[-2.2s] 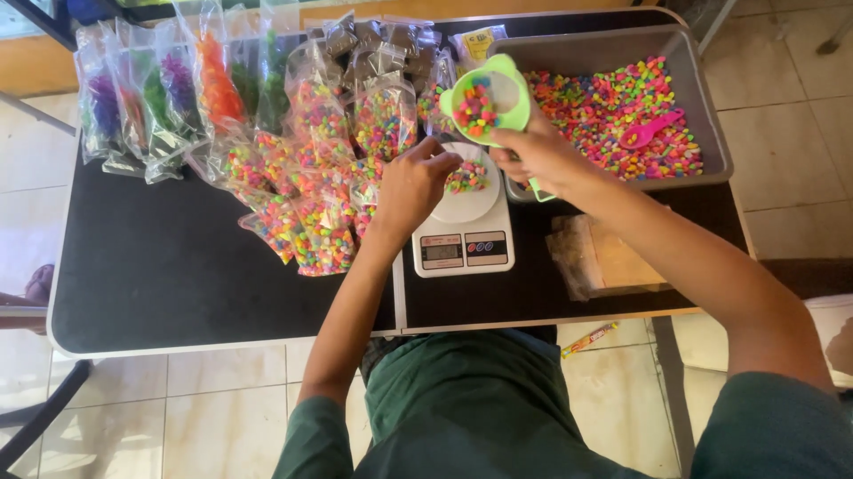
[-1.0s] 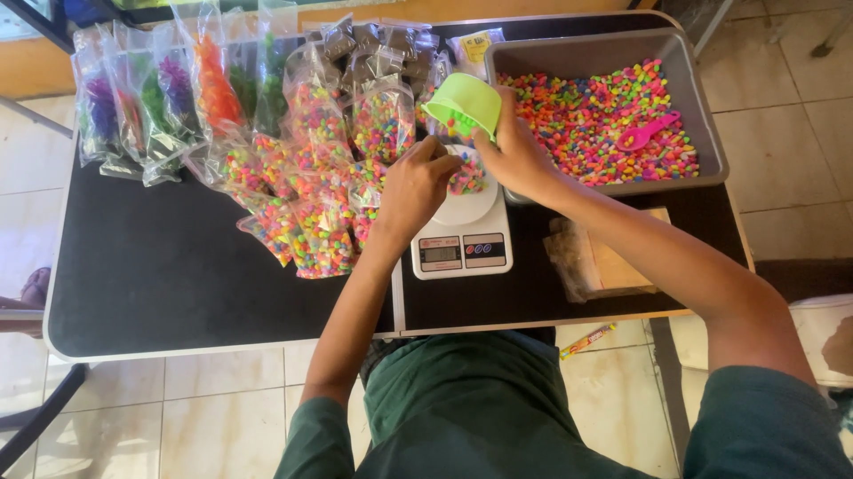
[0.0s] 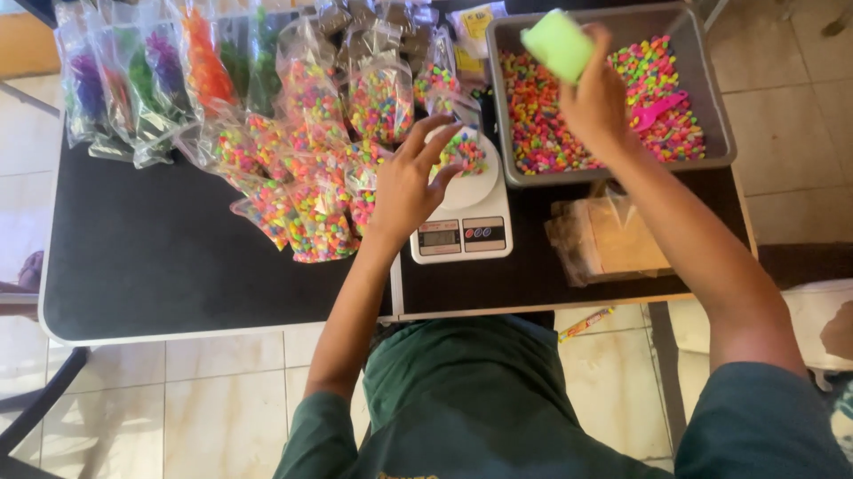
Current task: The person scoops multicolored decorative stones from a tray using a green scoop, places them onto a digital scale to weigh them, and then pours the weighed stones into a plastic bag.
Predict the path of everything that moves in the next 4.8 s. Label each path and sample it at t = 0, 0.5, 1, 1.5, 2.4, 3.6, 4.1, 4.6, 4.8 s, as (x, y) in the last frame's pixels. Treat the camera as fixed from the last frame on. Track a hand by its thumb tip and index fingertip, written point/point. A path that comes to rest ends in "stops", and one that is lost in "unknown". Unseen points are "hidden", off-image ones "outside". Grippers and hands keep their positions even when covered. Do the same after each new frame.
green strainer scoop: (558, 47) (572, 51) (532, 58) (546, 96) (627, 112) (473, 72) (464, 77) (492, 63) (539, 40)
left hand: (460, 160)/(458, 127) (545, 250)/(544, 196) (553, 240)/(555, 195) (547, 233)/(546, 182) (545, 231)/(541, 177) (456, 148)/(457, 145) (458, 149)/(457, 143) (462, 154)/(463, 139) (482, 168)/(492, 164)
right hand: (567, 81)/(588, 28) (578, 81)/(595, 39) (546, 87)/(562, 41) (561, 122)/(570, 82) (635, 133)/(653, 94) (478, 99)/(490, 67) (475, 102)/(485, 62) (504, 94)/(518, 41) (547, 68)/(572, 21)

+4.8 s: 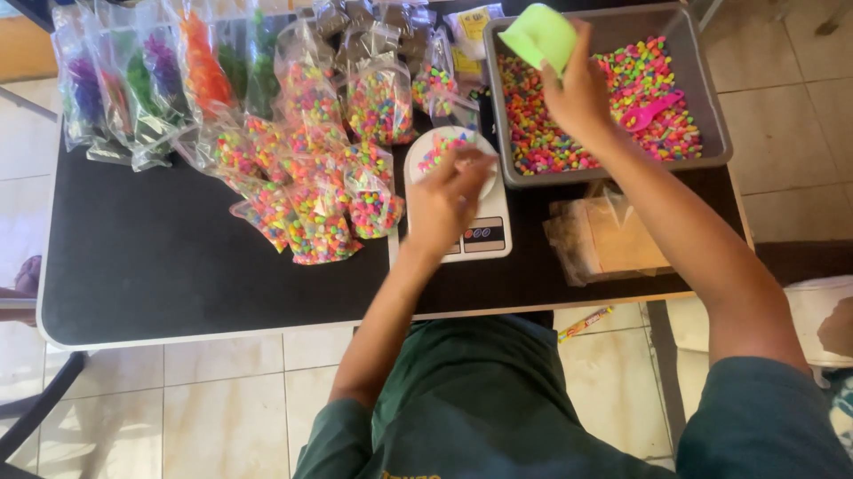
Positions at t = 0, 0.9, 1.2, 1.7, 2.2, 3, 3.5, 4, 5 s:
green strainer scoop: (540, 39) (527, 66) (542, 88) (596, 119) (633, 106) (491, 63) (467, 80) (464, 94) (578, 72)
left hand: (484, 166)/(494, 162) (547, 233)/(548, 186) (549, 230)/(545, 182) (550, 228)/(546, 180) (548, 228)/(545, 180) (465, 157)/(461, 133) (460, 146)/(461, 146) (466, 150)/(463, 141) (424, 257)/(417, 256)
right hand: (547, 67)/(572, 20) (541, 87)/(553, 53) (556, 111)/(566, 66) (619, 142)/(617, 104) (639, 130)/(651, 98) (483, 97)/(498, 48) (475, 101)/(489, 65) (490, 115)/(493, 69) (580, 95)/(612, 57)

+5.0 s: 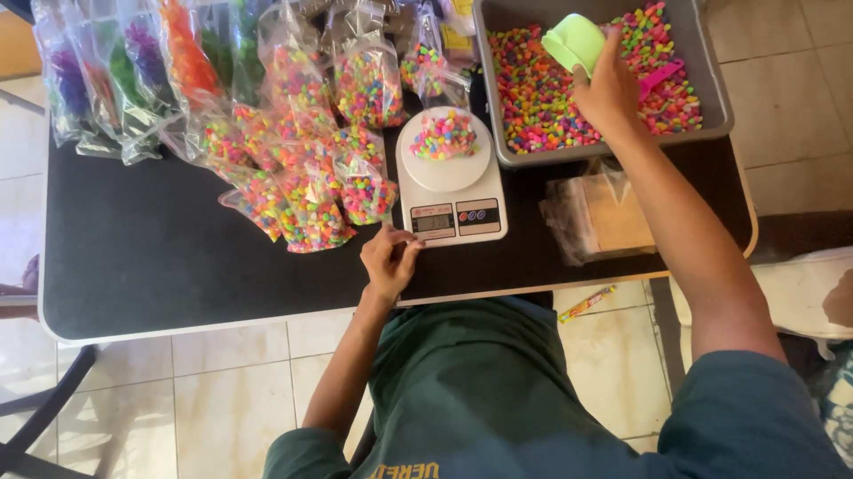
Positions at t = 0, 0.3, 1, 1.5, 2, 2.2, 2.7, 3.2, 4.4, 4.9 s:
green strainer scoop: (574, 44) (570, 47) (517, 37) (554, 82) (604, 88) (619, 78) (547, 31) (453, 50) (459, 47) (546, 26)
left hand: (419, 242)/(412, 241) (422, 241)/(416, 239) (507, 175)/(513, 149) (508, 163)/(517, 153) (511, 163)/(518, 152) (508, 166)/(514, 148) (469, 143)/(446, 118) (447, 125)/(447, 131) (454, 130)/(451, 126) (431, 165)/(415, 135)
right hand: (577, 69)/(609, 26) (574, 72)/(599, 29) (539, 64)/(545, 24) (570, 110)/(580, 68) (611, 122)/(624, 95) (629, 99)/(640, 71) (526, 70)/(515, 66) (465, 74)/(471, 47) (469, 75)/(476, 41) (533, 52)/(524, 60)

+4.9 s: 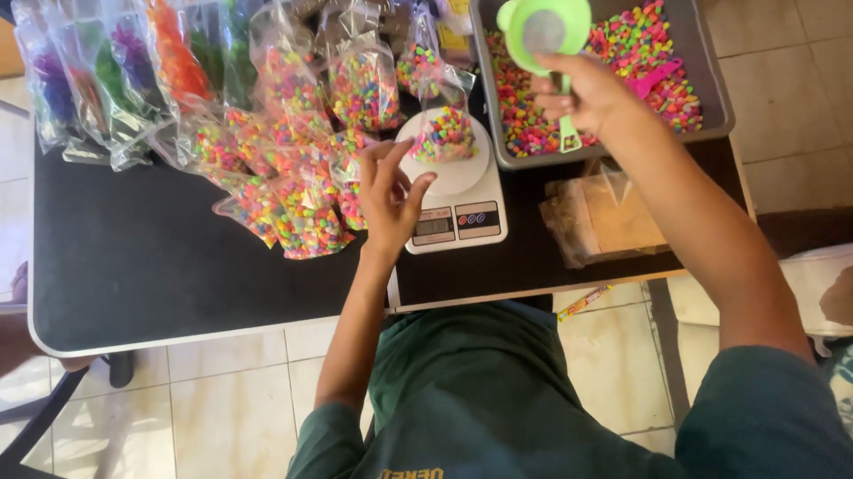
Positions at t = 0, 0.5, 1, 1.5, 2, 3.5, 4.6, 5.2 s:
green strainer scoop: (546, 29) (594, 28) (571, 43) (558, 69) stops
left hand: (431, 174)/(414, 144) (398, 176)/(383, 160) (465, 172)/(414, 91) (459, 169)/(440, 95) (464, 164)/(444, 97) (467, 167)/(440, 95) (463, 171)/(422, 86) (462, 164)/(437, 100)
right hand: (533, 56)/(524, 63) (576, 46)/(578, 48) (574, 71)/(588, 43) (542, 95)/(571, 31) (453, 145)/(434, 145) (519, 91)/(512, 74) (523, 59)/(512, 37) (455, 144)/(448, 136)

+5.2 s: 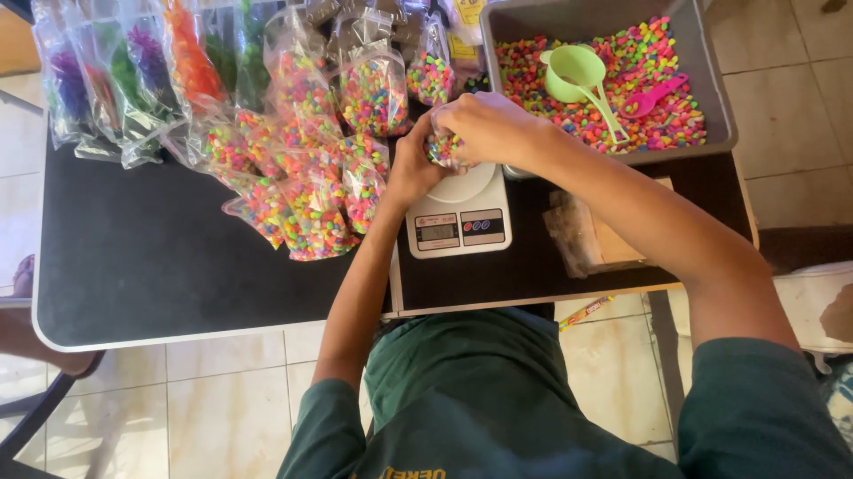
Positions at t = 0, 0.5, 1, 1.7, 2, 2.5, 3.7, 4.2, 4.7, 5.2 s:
left hand: (468, 168)/(445, 105) (465, 170)/(437, 97) (470, 174)/(445, 98) (436, 164)/(422, 88) (434, 166)/(422, 91) (446, 170)/(427, 94) (469, 169)/(442, 97) (471, 170)/(442, 96) (456, 179)/(440, 96) (459, 181)/(442, 98)
right hand: (462, 149)/(455, 140) (466, 170)/(447, 150) (466, 158)/(461, 158) (599, 100)/(553, 95) (579, 105)/(554, 80) (556, 114)/(532, 85) (477, 149)/(481, 142) (480, 149)/(473, 152) (562, 88)/(565, 34) (562, 102)/(561, 83)

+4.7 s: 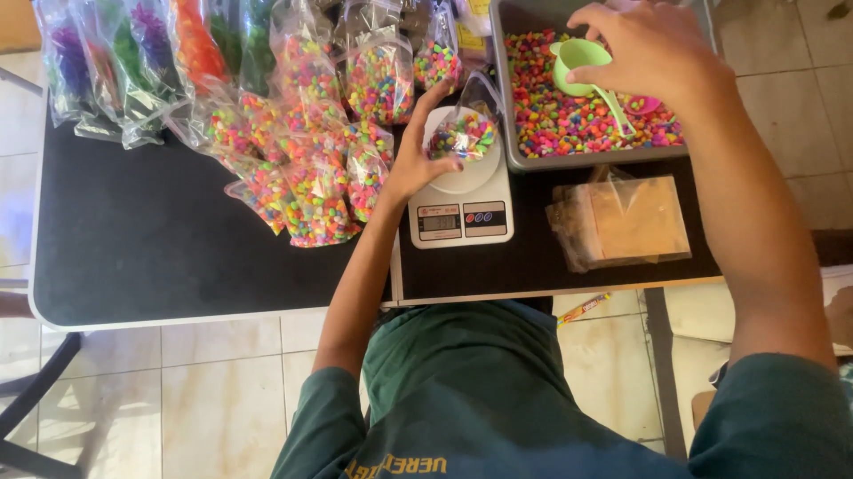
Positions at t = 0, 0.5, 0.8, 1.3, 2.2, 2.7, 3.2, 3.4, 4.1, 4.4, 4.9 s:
left hand: (461, 166)/(447, 82) (464, 169)/(449, 84) (466, 169)/(450, 86) (469, 167)/(451, 85) (462, 168)/(448, 85) (444, 152)/(447, 86) (454, 158)/(448, 86) (458, 159)/(449, 87) (462, 163)/(449, 87) (482, 177)/(462, 94) (469, 145)/(431, 81)
right hand: (571, 78)/(575, 24) (570, 93)/(569, 74) (556, 137)/(544, 134) (543, 132)/(552, 136) (526, 47)/(540, 79) (548, 101)/(548, 136) (543, 110)/(542, 143) (542, 111)/(544, 143) (540, 115)/(541, 144) stops

